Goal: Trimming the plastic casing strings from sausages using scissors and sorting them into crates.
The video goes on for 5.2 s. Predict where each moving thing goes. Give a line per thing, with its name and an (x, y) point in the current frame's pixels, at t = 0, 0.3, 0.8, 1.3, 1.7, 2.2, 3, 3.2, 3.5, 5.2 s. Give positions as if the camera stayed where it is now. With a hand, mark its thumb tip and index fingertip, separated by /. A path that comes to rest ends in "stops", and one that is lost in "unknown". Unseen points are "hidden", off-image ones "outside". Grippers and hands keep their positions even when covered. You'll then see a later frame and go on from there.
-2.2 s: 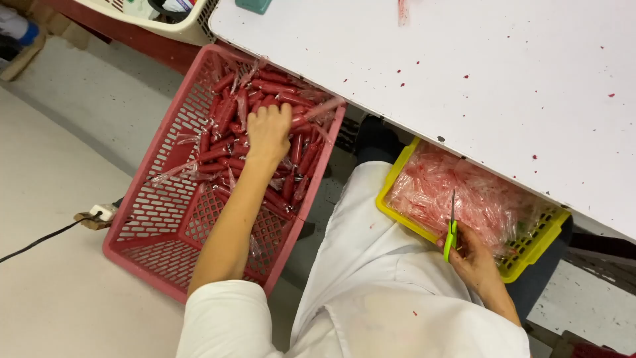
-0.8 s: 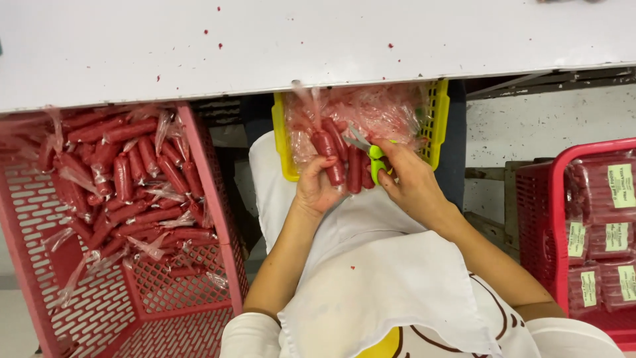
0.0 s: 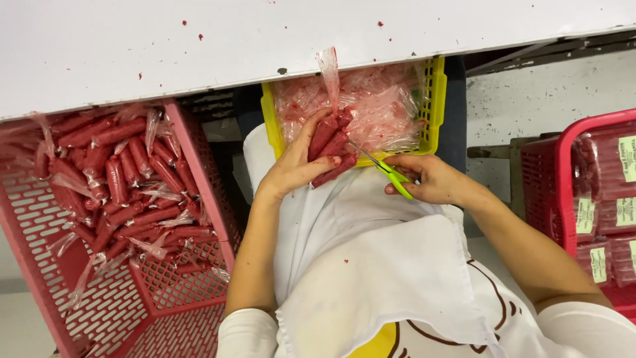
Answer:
green-handled scissors: (385, 169) (390, 171) (386, 168) (385, 156) (389, 150) (391, 154) (385, 158) (400, 151) (427, 137) (622, 229)
bunch of red sausages: (331, 147) (334, 145) (343, 147) (347, 152) (344, 152) (342, 151) (342, 146) (337, 141) (387, 126) outside
left hand: (342, 159)/(334, 105) (341, 158)/(332, 110) (355, 163)/(349, 109) (359, 166)/(356, 119) (360, 166)/(356, 121) (350, 168)/(353, 126) (339, 168)/(356, 132) (341, 159)/(349, 121) (407, 144)/(395, 97) (332, 144)/(343, 130)
right hand: (394, 188)/(382, 165) (397, 195)/(386, 170) (388, 189)/(376, 164) (386, 181)/(379, 148) (391, 173)/(388, 144) (394, 178)/(389, 150) (393, 179)/(386, 154) (405, 174)/(400, 145) (414, 157)/(415, 118) (605, 218)/outside

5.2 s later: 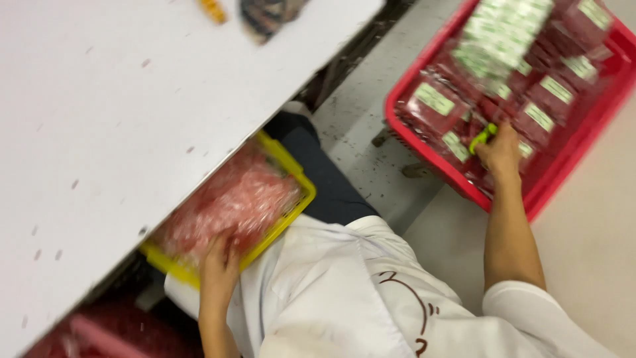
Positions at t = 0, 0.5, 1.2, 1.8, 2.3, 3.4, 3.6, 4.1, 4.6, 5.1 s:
green-handled scissors: (485, 135) (403, 154) (252, 190) (269, 204) (268, 219) (243, 286) (244, 262) (285, 228) (269, 226) (272, 225)
bunch of red sausages: (491, 111) hidden hidden hidden hidden hidden hidden (477, 125) stops
bunch of red sausages: hidden hidden outside outside outside (137, 344) (189, 280) (226, 239) (214, 237) (217, 238)
left hand: (231, 245)/(233, 227) (153, 292)/(143, 277) outside outside outside (154, 349)/(107, 350) (193, 294)/(158, 282) (220, 259)/(199, 235) (211, 253)/(189, 238) (209, 251)/(193, 234)

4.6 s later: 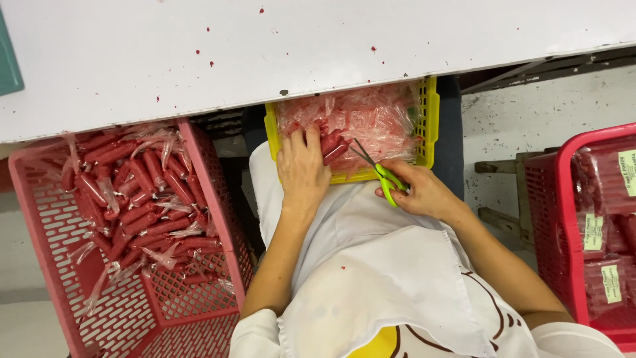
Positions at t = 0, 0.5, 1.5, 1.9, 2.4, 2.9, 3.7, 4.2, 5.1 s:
green-handled scissors: (380, 172) (378, 173) (378, 173) (379, 160) (388, 150) (386, 170) (399, 163) outside (434, 74)
bunch of red sausages: (332, 146) (332, 149) (329, 164) (326, 160) (327, 157) (342, 172) (332, 154) (603, 204) hidden
left hand: (317, 157)/(315, 131) (315, 154)/(318, 131) (324, 181)/(327, 144) (333, 181)/(333, 142) (336, 186)/(333, 140) (330, 183)/(342, 135) (344, 176)/(325, 122) (437, 186)/(421, 182) (260, 148)/(261, 137)
right hand: (383, 193)/(376, 163) (378, 192)/(373, 165) (377, 190)/(370, 166) (367, 177)/(371, 145) (384, 178)/(379, 143) (402, 188)/(383, 165) (393, 185)/(391, 151) outside/(621, 177) (569, 141)/(572, 98)

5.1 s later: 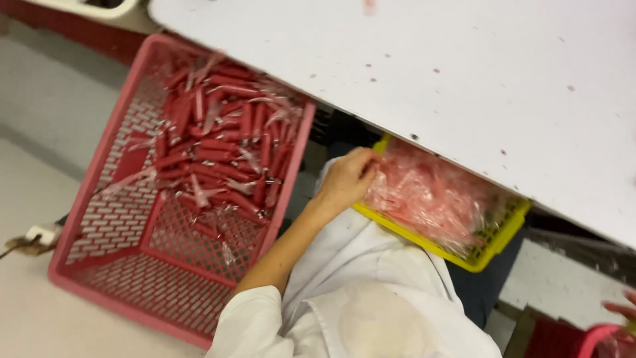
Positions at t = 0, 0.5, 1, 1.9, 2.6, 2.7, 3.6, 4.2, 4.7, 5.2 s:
green-handled scissors: (555, 208) (503, 112) (519, 110) (515, 115) (509, 118) (506, 117) (440, 213) (443, 250) (434, 232) (438, 244)
bunch of red sausages: hidden hidden (227, 85) (172, 87) (186, 101) (183, 101) (253, 155) (414, 196) (408, 205) (407, 204)
left hand: (373, 169)/(379, 161) (259, 127)/(247, 104) (237, 108)/(249, 82) (175, 110)/(161, 96) (198, 116)/(178, 95) (197, 118)/(177, 103) (246, 159)/(251, 158) (417, 201)/(424, 184) (411, 214)/(423, 184) (411, 210)/(424, 186)
right hand: (610, 328)/(630, 295) (482, 119)/(493, 113) (496, 115)/(506, 111) (493, 118)/(503, 115) (484, 125)/(506, 113) (479, 126)/(503, 112) (441, 232)/(439, 207) (434, 265)/(439, 243) (423, 247)/(430, 226) (430, 258)/(433, 239)

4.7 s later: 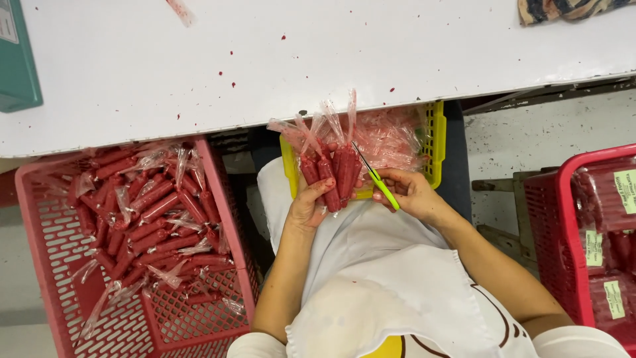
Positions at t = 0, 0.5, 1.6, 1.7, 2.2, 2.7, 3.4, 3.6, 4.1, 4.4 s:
green-handled scissors: (376, 179) (386, 187) (392, 191) (393, 192) (397, 193) (392, 184) (391, 179) (399, 181) (408, 181) (400, 179)
bunch of red sausages: (331, 176) (330, 175) (330, 181) (329, 181) (341, 184) (351, 185) (360, 188) (357, 186) (351, 187) (349, 189)
left hand: (336, 183)/(334, 147) (335, 179)/(337, 147) (335, 188)/(339, 160) (331, 187)/(334, 162) (347, 196)/(357, 166) (358, 191)/(363, 164) (370, 194)/(374, 170) (368, 192)/(372, 168) (358, 194)/(365, 171) (359, 198)/(367, 173)
right hand: (374, 199)/(370, 175) (385, 204)/(379, 185) (396, 211)/(388, 186) (398, 213)/(390, 189) (400, 211)/(391, 187) (403, 201)/(388, 178) (394, 197)/(385, 171) (401, 199)/(392, 173) (422, 201)/(408, 178) (417, 193)/(401, 173)

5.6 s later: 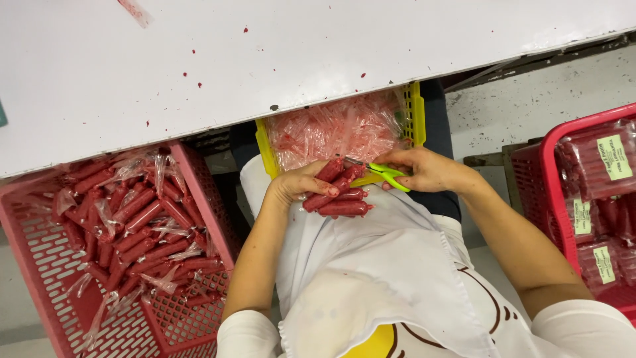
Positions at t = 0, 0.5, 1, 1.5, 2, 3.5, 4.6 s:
green-handled scissors: (377, 169) (421, 154) outside outside (418, 52) (321, 12) (355, 159)
bunch of red sausages: (338, 189) (354, 150) (635, 215) outside hidden hidden hidden
bunch of red sausages: hidden hidden hidden hidden hidden (126, 241) (285, 150)
left hand: (337, 193)/(355, 175) (363, 156)/(359, 132) (521, 223)/(539, 201) (349, 162)/(355, 145) (223, 199)/(221, 187) (146, 261)/(129, 237) (305, 139)/(282, 129)
right hand: (390, 180)/(373, 162) (411, 172)/(411, 139) outside outside (409, 73)/(411, 39) (325, 35)/(315, 12) (360, 179)/(347, 153)

